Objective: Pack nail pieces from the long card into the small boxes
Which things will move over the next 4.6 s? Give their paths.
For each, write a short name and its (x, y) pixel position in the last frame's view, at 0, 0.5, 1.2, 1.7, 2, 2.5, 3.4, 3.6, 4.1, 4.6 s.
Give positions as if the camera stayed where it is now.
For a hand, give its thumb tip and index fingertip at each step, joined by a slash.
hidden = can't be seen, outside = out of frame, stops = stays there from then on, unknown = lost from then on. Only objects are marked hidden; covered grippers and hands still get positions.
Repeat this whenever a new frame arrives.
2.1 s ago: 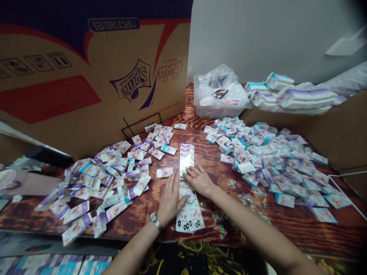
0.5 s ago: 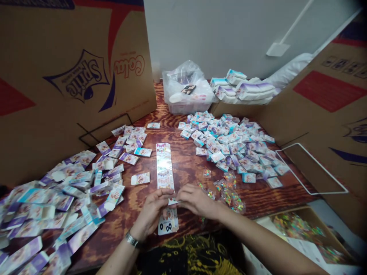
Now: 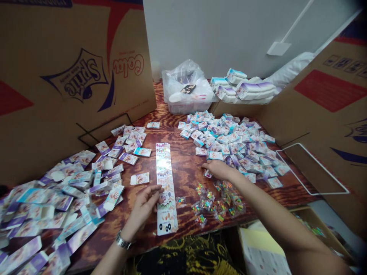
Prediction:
long nail sticker card: (204, 167) (199, 174) (162, 185) (161, 194) hidden hidden hidden hidden hidden hidden
small white and purple box: (140, 179) (141, 179) (152, 188) (154, 196) (154, 195) (162, 196) (160, 196) (161, 197) (163, 197) (159, 195)
small clear bag of colorful pieces: (208, 174) hidden hidden hidden hidden (165, 189) hidden hidden hidden hidden
left hand: (161, 192)/(161, 188) (140, 186)/(140, 171) (150, 176)/(150, 181) (153, 183)/(152, 192) (152, 185)/(155, 189) (162, 203)/(162, 185) (159, 201)/(160, 184) (162, 200)/(163, 187) (159, 202)/(165, 190) (157, 202)/(156, 184)
right hand: (211, 170)/(203, 169) (200, 173)/(201, 174) (168, 189)/(163, 185) (167, 200)/(161, 200) (165, 197)/(157, 194) (166, 191)/(168, 187) (169, 200)/(161, 195) (168, 197)/(161, 195) (167, 193)/(163, 189) (164, 192)/(159, 191)

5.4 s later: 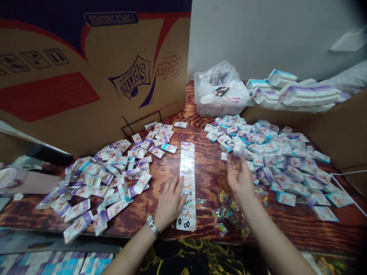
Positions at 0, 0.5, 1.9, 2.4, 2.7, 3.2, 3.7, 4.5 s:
long nail sticker card: (187, 186) (187, 186) (186, 194) (196, 201) (213, 188) (199, 191) (201, 197) (202, 200)
left hand: (186, 196)/(185, 178) (188, 199)/(181, 181) (190, 198)/(193, 194) (196, 206)/(196, 191) (193, 198)/(194, 191) (203, 194)/(202, 188) (198, 193)/(202, 198) (151, 182)/(151, 174)
right hand: (234, 158)/(231, 155) (185, 181)/(181, 170) (189, 191)/(187, 188) (203, 203)/(200, 203) (217, 183)/(217, 186) (203, 200)/(200, 194) (204, 205)/(202, 200) (204, 200)/(204, 198)

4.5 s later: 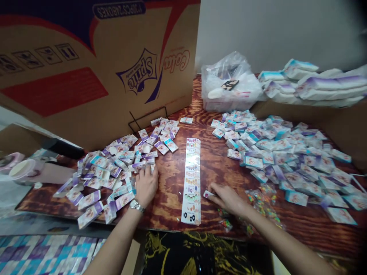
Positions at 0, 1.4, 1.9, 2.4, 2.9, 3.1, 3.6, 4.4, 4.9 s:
small white and blue box: hidden (185, 190) (189, 190) (190, 191) (192, 190) (193, 185) (199, 186) (193, 188) (193, 187)
left hand: (157, 175)/(157, 168) (182, 180)/(182, 185) (188, 197)/(189, 182) (189, 194)/(192, 178) (189, 194)/(192, 177) (189, 193)/(192, 176) (190, 196)/(198, 180) (190, 194)/(194, 180) (190, 192)/(189, 174)
right hand: (210, 195)/(209, 193) (194, 189)/(189, 187) (196, 184)/(196, 179) (197, 188)/(193, 185) (199, 188)/(194, 186) (200, 188)/(194, 185) (198, 196)/(194, 194) (198, 186)/(194, 183) (199, 191)/(191, 182)

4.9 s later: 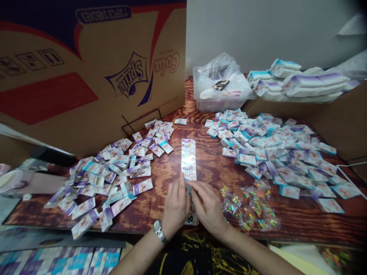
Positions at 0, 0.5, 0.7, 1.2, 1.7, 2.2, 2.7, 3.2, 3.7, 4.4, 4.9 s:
long nail sticker card: (189, 173) (189, 173) (189, 173) (185, 184) (177, 196) (188, 197) (222, 190) (218, 181) (198, 188) (185, 194) (180, 195)
small white and blue box: (188, 189) (233, 150) hidden hidden hidden hidden hidden hidden hidden hidden hidden
small white and purple box: (143, 186) (143, 186) (143, 186) (143, 186) (143, 186) (143, 186) (143, 186) (143, 186) (143, 186) (170, 186) (178, 190)
left hand: (186, 194)/(184, 176) (190, 194)/(187, 175) (191, 199)/(191, 185) (189, 195)/(181, 175) (182, 181)/(186, 183) (190, 194)/(195, 186) (199, 191)/(201, 176) (188, 187)/(187, 179) (161, 189)/(164, 182) (168, 180)/(168, 180) (181, 191)/(176, 186)
right hand: (194, 192)/(186, 183) (231, 159)/(228, 154) (203, 166)/(202, 153) (188, 179)/(184, 175) (192, 199)/(184, 199) (191, 186)/(186, 180) (213, 187)/(210, 188) (212, 181)/(211, 184) (202, 187)/(205, 189) (196, 190)/(193, 189) (192, 194)/(190, 197)

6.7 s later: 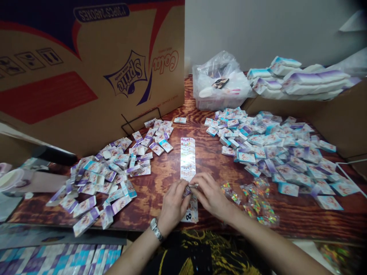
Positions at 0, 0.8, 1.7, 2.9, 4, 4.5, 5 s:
long nail sticker card: (188, 173) (188, 173) (188, 173) (183, 188) (220, 200) (218, 198) (208, 185)
left hand: (186, 195)/(190, 183) (185, 194)/(185, 175) (189, 196)/(189, 183) (187, 187)/(190, 181) (188, 189)/(187, 183) (171, 165)/(172, 159) (176, 157)/(175, 155)
right hand: (194, 188)/(191, 185) (191, 186)/(188, 185) (195, 169)/(195, 156) (190, 187)/(187, 186) (224, 202)/(213, 196) (222, 200)/(221, 200) (213, 189)/(209, 188)

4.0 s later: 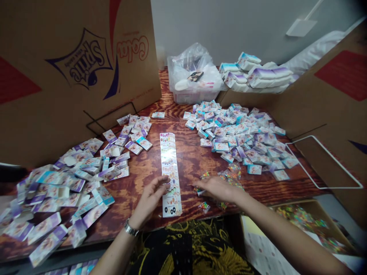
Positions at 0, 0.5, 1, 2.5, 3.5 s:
long nail sticker card: (198, 189) (197, 188) (185, 178) hidden hidden
small white and blue box: (144, 143) (144, 143) (144, 149) (163, 187) (170, 181)
left hand: (169, 185)/(168, 178) (150, 163)/(152, 157) (155, 154)/(154, 152) (155, 176)/(162, 178) (165, 189)/(169, 171)
right hand: (204, 190)/(194, 187) (202, 188)/(201, 189) (193, 180)/(190, 180) (173, 179)/(173, 173) (172, 179)/(174, 176)

